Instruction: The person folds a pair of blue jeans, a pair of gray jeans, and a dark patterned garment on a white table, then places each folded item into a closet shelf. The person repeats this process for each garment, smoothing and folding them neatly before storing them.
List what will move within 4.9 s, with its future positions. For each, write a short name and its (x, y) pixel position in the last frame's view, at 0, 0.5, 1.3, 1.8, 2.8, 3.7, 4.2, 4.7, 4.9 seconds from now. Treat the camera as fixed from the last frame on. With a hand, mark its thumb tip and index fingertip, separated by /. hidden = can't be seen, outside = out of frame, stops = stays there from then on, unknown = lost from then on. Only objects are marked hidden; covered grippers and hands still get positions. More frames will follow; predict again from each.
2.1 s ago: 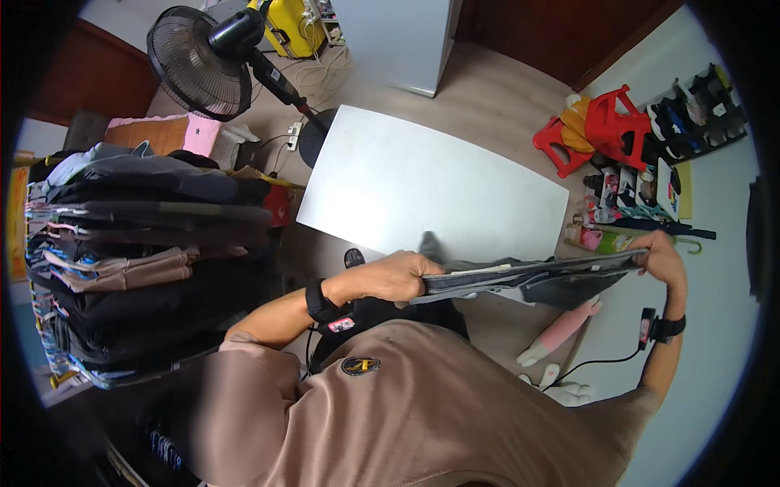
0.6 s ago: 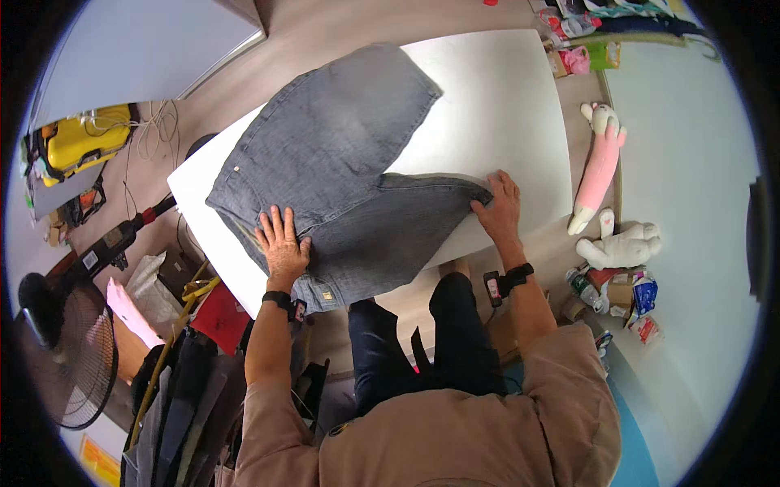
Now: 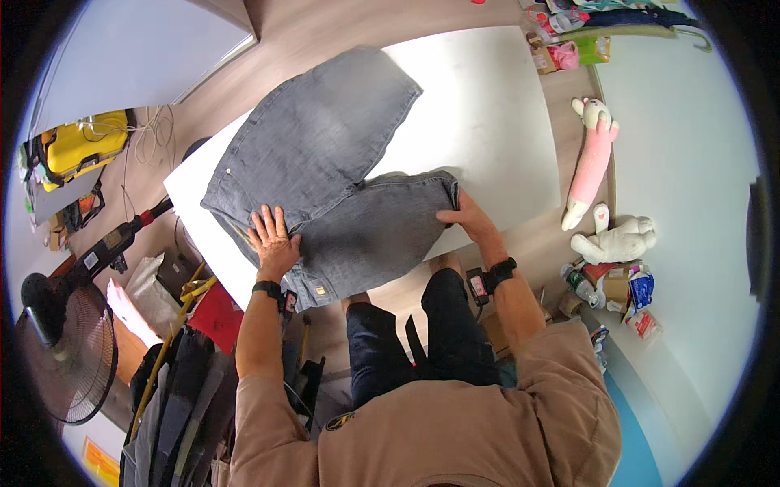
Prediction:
gray denim shorts: (329, 189) (330, 188) (335, 184) (334, 180) (342, 184) (327, 190) (333, 151) (337, 161) (354, 178)
right hand: (441, 208)/(438, 181) (444, 208)/(443, 196) (482, 189)/(490, 167) (424, 145)/(418, 114) (468, 256)/(451, 234) (478, 216)/(473, 206) (404, 66)/(412, 56) (422, 100)/(432, 79) (458, 136)/(460, 126)

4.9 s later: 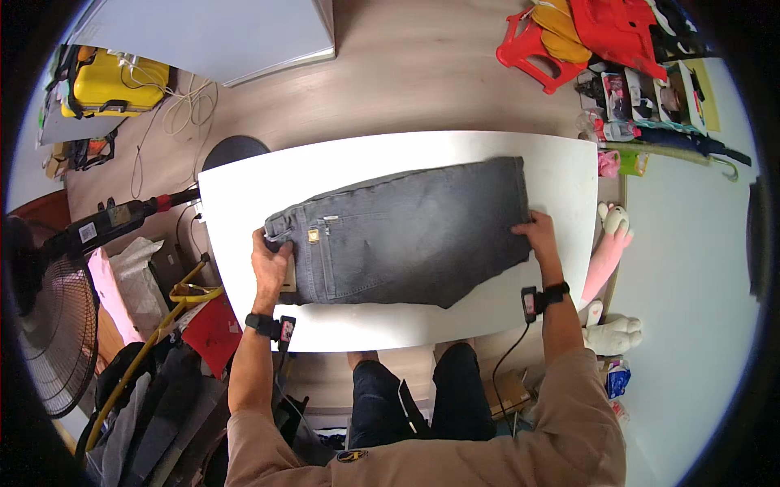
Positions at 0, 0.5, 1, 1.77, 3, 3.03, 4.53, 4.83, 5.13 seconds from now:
gray denim shorts: (405, 239) (427, 247) (424, 248) (382, 238) (375, 279) (376, 287) outside hidden hidden
left hand: (286, 243)/(267, 226) (398, 263)/(386, 226) (404, 262)/(404, 220) (331, 242)/(298, 224) (333, 301)/(336, 288) (332, 312)/(335, 299) outside unknown
right hand: (515, 228)/(516, 218) (529, 256)/(523, 244) (488, 290)/(489, 261) (386, 273)/(390, 244) (420, 280)/(421, 258) (418, 287)/(415, 269) outside unknown

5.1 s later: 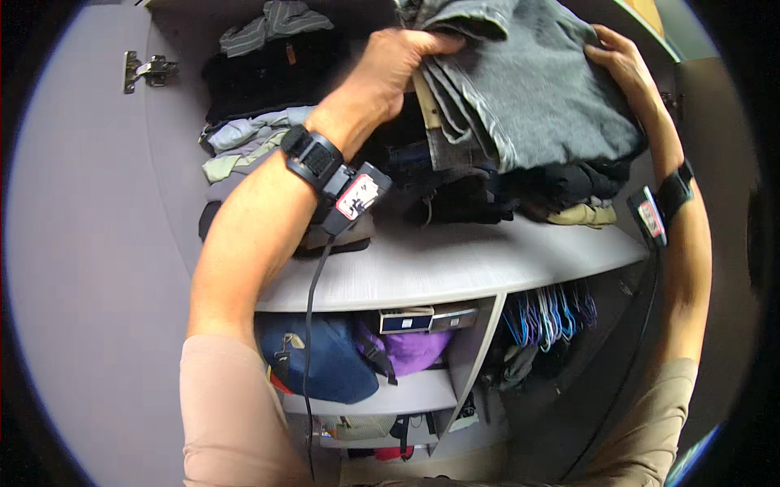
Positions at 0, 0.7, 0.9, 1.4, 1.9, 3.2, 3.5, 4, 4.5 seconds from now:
gray denim shorts: (526, 85) (415, 60) (430, 61) (440, 32) (437, 21) (424, 46) (429, 43) (412, 59) (423, 75)
left hand: (456, 43)/(460, 37) (395, 38)/(392, 38) (415, 63)/(412, 44) (418, 35)/(400, 30) (419, 27)/(401, 27) (418, 62)/(406, 45) (427, 49)/(412, 37) (395, 6)/(395, 4) (395, 71)/(408, 66)
right hand: (585, 48)/(579, 31) (438, 34)/(434, 27) (466, 42)/(464, 34) (497, 51)/(490, 38) (449, 60)/(450, 61) (454, 63)/(449, 60) (472, 49)/(474, 49) (446, 28)/(439, 27) (456, 73)/(451, 75)

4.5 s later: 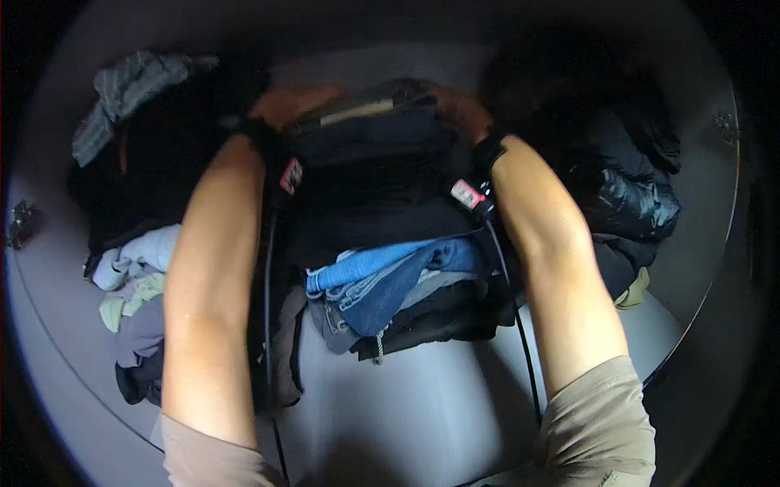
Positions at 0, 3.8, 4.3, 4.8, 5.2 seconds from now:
dark satin bear-print shorts: hidden (438, 453) (459, 482) outside outside
right hand: (422, 89)/(417, 91) (443, 467)/(448, 459) outside/(446, 484) outside outside

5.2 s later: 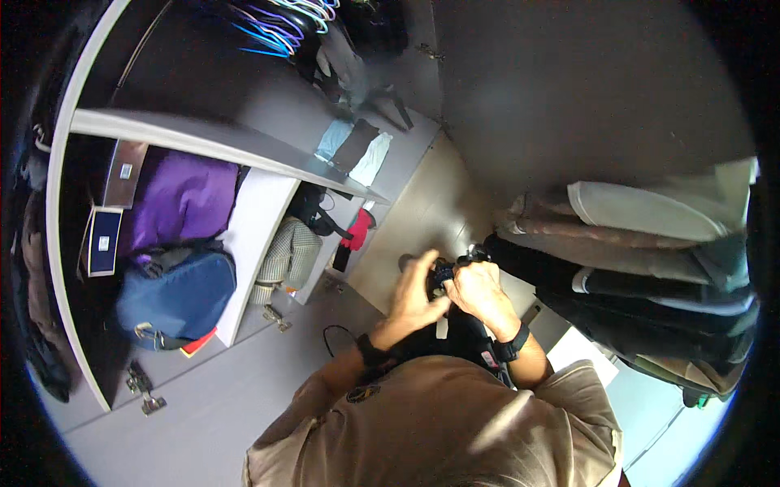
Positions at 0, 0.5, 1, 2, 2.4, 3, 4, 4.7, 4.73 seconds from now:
dark satin bear-print shorts: (446, 270) (490, 285) (530, 342) (557, 466) (570, 464) (554, 486) outside (514, 411) (516, 408)
left hand: (442, 290)/(425, 252) (474, 276)/(488, 270) (487, 277)/(504, 272) (578, 486)/(575, 485) (618, 437)/(619, 442) (613, 446)/(600, 456) outside (559, 389)/(555, 393) (560, 385)/(557, 391)
right hand: (446, 282)/(459, 284) (505, 314)/(515, 315) (551, 399)/(558, 397) (559, 466)/(570, 463) outside outside outside (509, 372)/(508, 372) (514, 368)/(511, 367)

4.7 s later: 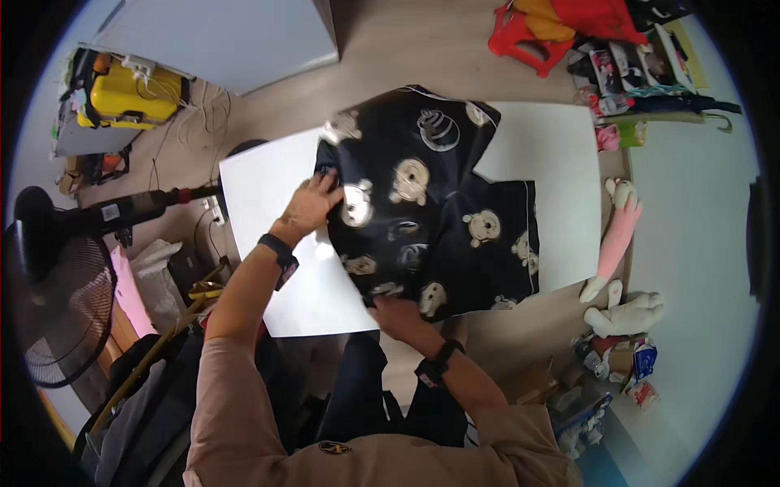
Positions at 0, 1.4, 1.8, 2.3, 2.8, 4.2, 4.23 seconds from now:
dark satin bear-print shorts: (424, 205) (383, 217) (386, 216) (385, 196) (411, 263) stops
left hand: (328, 207)/(340, 190) (289, 234)/(262, 210) (278, 214)/(270, 208) (267, 215)/(264, 212) (312, 314)/(315, 301) (405, 285)/(409, 252) (406, 285)/(410, 251)
right hand: (373, 314)/(378, 304) (431, 92)/(429, 73) (413, 116)/(417, 118) (442, 78)/(424, 61) (520, 273)/(516, 268) (491, 296)/(502, 282) (493, 296)/(502, 283)

